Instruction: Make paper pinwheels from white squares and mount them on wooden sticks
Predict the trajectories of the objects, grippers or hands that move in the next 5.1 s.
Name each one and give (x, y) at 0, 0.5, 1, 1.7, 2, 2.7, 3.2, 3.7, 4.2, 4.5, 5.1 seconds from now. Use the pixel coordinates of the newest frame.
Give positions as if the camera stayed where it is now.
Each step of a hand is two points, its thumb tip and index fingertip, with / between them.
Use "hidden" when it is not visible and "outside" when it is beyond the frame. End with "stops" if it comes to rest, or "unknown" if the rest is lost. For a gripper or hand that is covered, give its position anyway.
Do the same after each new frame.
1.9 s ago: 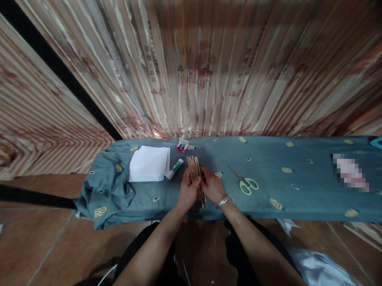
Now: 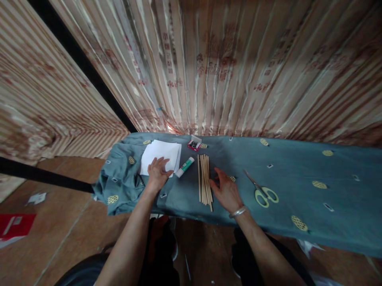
bundle of wooden sticks: (205, 181) (205, 181) (205, 181) (205, 181) (205, 181) (205, 181) (205, 181) (199, 179) (199, 177) (199, 177) (201, 171)
white paper square: (162, 157) (162, 158) (162, 157) (163, 157) (164, 157) (164, 156) (204, 159) (225, 162) (247, 178) (243, 184) (236, 186)
green-handled scissors: (261, 191) (261, 191) (261, 191) (261, 191) (261, 191) (261, 191) (261, 191) (261, 191) (270, 195) (275, 197) (285, 193)
left hand: (170, 171)/(169, 161) (165, 166)/(169, 165) (163, 165)/(166, 163) (165, 166)/(165, 166) (166, 164)/(165, 167) (162, 162)/(162, 162) (194, 166)/(196, 165) (216, 167)/(218, 168) (242, 187)/(246, 187) (246, 207)/(249, 207) (213, 196)/(216, 182)
right hand: (211, 179)/(213, 169) (210, 179)/(211, 169) (211, 179)/(211, 169) (210, 179)/(212, 170) (210, 179)/(212, 169) (211, 179)/(212, 169) (211, 180)/(213, 170) (200, 180)/(197, 171) (248, 181)/(245, 177) (273, 185)/(268, 177) (251, 189)/(242, 179)

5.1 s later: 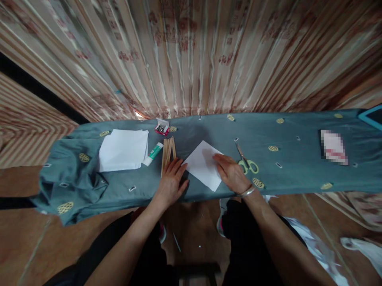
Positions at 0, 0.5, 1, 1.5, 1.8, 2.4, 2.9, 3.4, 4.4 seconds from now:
left hand: (186, 179)/(187, 164) (185, 175)/(193, 166) (189, 172)/(194, 170) (191, 177)/(193, 163) (206, 193)/(208, 174) (208, 194)/(206, 173) stops
right hand: (218, 165)/(211, 157) (212, 173)/(206, 165) (226, 176)/(217, 161) (216, 160)/(215, 160) (215, 158)/(213, 155) (213, 158)/(212, 151) (213, 157)/(212, 151) (211, 158)/(211, 151) (226, 165)/(230, 151)

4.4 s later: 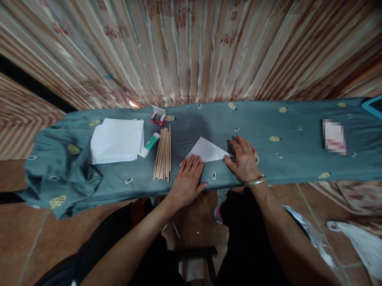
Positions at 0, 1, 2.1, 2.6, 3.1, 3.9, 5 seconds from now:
left hand: (207, 184)/(203, 163) (201, 179)/(199, 163) (185, 171)/(184, 160) (182, 168)/(185, 157) (184, 169)/(188, 160) (190, 171)/(197, 169) (187, 161)/(191, 156)
right hand: (226, 156)/(230, 141) (214, 158)/(212, 148) (234, 149)/(224, 142) (232, 136)/(220, 142) (236, 135)/(226, 138) (220, 151)/(215, 139) (224, 159)/(216, 156)

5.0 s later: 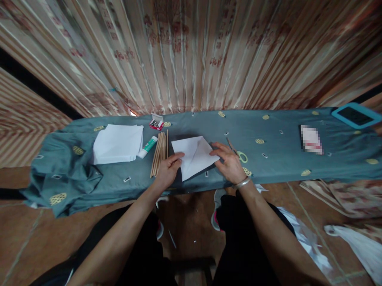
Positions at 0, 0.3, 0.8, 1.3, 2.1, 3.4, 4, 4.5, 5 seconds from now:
white paper square: (194, 156) (195, 156) (198, 162) stops
left hand: (181, 161)/(186, 156) (185, 167)/(191, 157) (183, 167)/(193, 162) (187, 171)/(188, 171) (196, 176)/(203, 164) (202, 182)/(202, 163) (203, 182)/(202, 164) (202, 183)/(201, 164) (187, 184)/(186, 167)
right hand: (215, 158)/(208, 156) (208, 165)/(201, 157) (205, 172)/(197, 170) (210, 169)/(207, 169) (209, 161)/(211, 151) (209, 158)/(212, 149) (206, 160)/(206, 153) (204, 165)/(203, 167) (216, 166)/(214, 167)

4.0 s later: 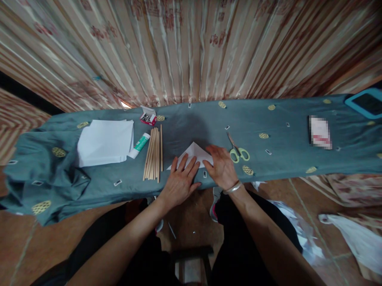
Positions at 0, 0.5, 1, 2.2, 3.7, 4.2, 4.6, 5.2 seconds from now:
left hand: (200, 183)/(200, 163) (200, 184)/(199, 163) (184, 185)/(183, 167) (181, 187)/(179, 173) (174, 184)/(173, 174) (174, 184)/(173, 175) (169, 172)/(164, 157) (181, 170)/(179, 175)
right hand: (204, 160)/(204, 151) (202, 165)/(200, 167) (215, 165)/(213, 167) (184, 168)/(181, 165) (208, 161)/(208, 154) (206, 158)/(204, 153) (211, 154)/(208, 152) (212, 155)/(209, 153)

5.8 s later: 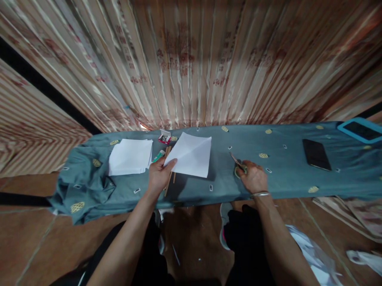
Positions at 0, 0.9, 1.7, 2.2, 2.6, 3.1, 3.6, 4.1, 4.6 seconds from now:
white paper square: (191, 155) (175, 149) (175, 153) (165, 144) (172, 146) (176, 148) stops
green-handled scissors: (239, 165) (213, 167) (190, 175) (200, 173) (197, 182) stops
left hand: (175, 161)/(174, 165) (162, 158)/(162, 161) (162, 159)/(159, 168) (154, 155)/(155, 159) (160, 156)/(160, 159) (165, 158)/(165, 160) stops
right hand: (238, 169)/(240, 164) (215, 172)/(216, 169) (196, 180)/(193, 175) (204, 175)/(201, 172) (198, 190)/(192, 182) (197, 192)/(191, 183) stops

